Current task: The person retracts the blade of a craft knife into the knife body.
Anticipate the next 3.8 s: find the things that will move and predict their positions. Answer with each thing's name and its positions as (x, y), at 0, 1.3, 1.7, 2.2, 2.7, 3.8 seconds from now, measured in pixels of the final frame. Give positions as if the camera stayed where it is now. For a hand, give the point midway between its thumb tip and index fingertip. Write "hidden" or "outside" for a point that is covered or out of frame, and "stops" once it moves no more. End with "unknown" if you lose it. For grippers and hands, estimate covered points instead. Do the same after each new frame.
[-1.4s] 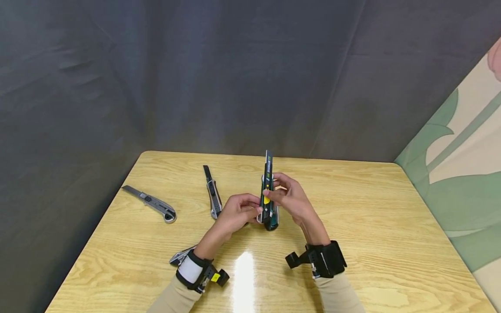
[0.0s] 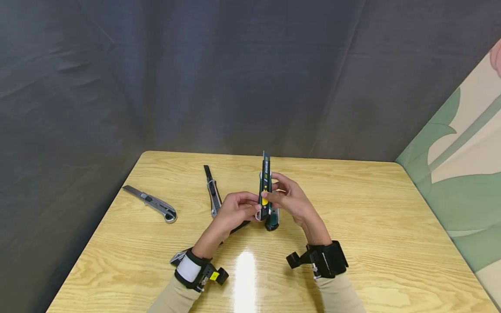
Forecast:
right hand: (268, 184) (268, 186) (267, 188) (265, 190) (265, 190) (266, 195)

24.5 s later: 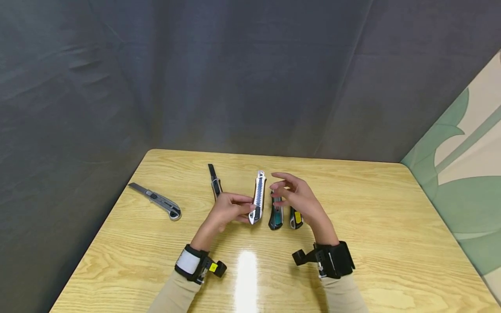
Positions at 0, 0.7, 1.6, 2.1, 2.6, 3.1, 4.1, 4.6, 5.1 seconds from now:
large silver and black craft knife: (258, 197) (257, 205) stops
slim gray craft knife with black grip: (217, 190) (217, 190) (217, 190) (217, 190) (217, 190) (216, 192) (219, 186) (230, 179) (238, 178)
left hand: (260, 204) (258, 209) (258, 211) (253, 205) (232, 194) (227, 197) (230, 203) (238, 191) (245, 190)
right hand: (279, 182) (284, 179) (286, 177) (285, 178) (285, 178) (283, 180) (280, 182) (277, 185) (267, 187)

